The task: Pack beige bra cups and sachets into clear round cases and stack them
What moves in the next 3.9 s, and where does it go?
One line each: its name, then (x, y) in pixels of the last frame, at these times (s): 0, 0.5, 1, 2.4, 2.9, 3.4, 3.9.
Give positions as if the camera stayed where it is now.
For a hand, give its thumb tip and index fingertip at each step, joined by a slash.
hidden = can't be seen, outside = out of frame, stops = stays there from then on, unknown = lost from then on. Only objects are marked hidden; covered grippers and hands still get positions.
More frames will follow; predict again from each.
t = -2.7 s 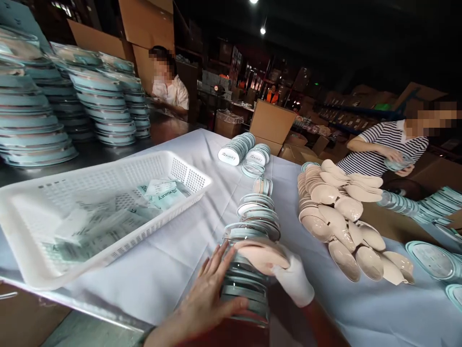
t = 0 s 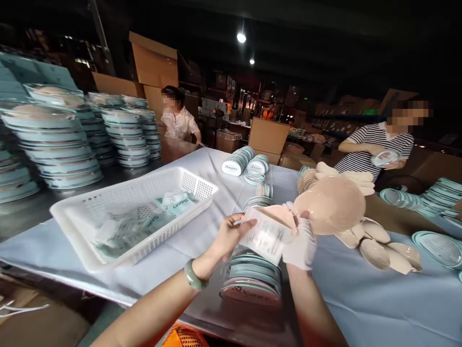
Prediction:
row of filled clear round cases: (253, 265) (253, 265) (254, 245) (257, 251) (260, 238) (254, 243) (254, 239)
beige bra cups: (321, 207) (273, 246) (254, 278) hidden hidden hidden hidden
white printed sachet: (266, 236) (272, 269) (280, 308) hidden hidden hidden hidden
left hand: (259, 218)/(252, 222) (256, 258)/(254, 220) (248, 292)/(246, 260) (245, 302)/(241, 261) (264, 257)/(262, 230) (251, 218)/(249, 204) (259, 199)/(261, 209)
right hand: (305, 209)/(296, 206) (283, 251)/(282, 237) (273, 272)/(265, 271) (301, 222)/(294, 225) (255, 200)/(256, 199) (253, 205)/(252, 200) (268, 217)/(267, 225)

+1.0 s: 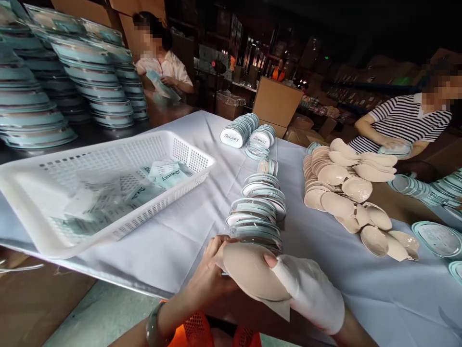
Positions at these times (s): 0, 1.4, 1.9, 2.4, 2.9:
row of filled clear round cases: (254, 229) (256, 234) (261, 222) (254, 226) (254, 221)
left hand: (244, 277)/(244, 245) (240, 283)/(239, 244) (265, 243)/(264, 213) (253, 200)/(251, 183) (263, 178)/(264, 189)
right hand: (275, 267)/(266, 262) (312, 211)/(301, 212) (258, 178)/(259, 177) (255, 184)/(254, 178) (270, 198)/(269, 205)

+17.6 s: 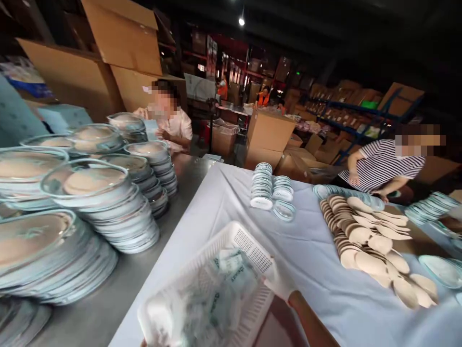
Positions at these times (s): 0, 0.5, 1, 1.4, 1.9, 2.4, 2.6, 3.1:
row of empty clear round cases: (262, 186) (262, 186) (262, 186) (262, 186) (264, 189) (261, 195) (268, 219) (301, 302)

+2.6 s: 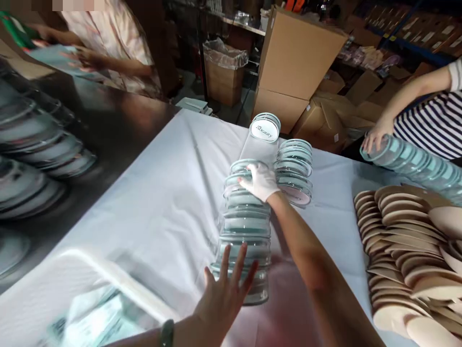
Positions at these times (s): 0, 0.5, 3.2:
row of empty clear round cases: (245, 229) outside hidden
left hand: (232, 282)/(257, 261) outside unknown
right hand: (240, 178)/(248, 166) (251, 332)/(261, 297) unknown

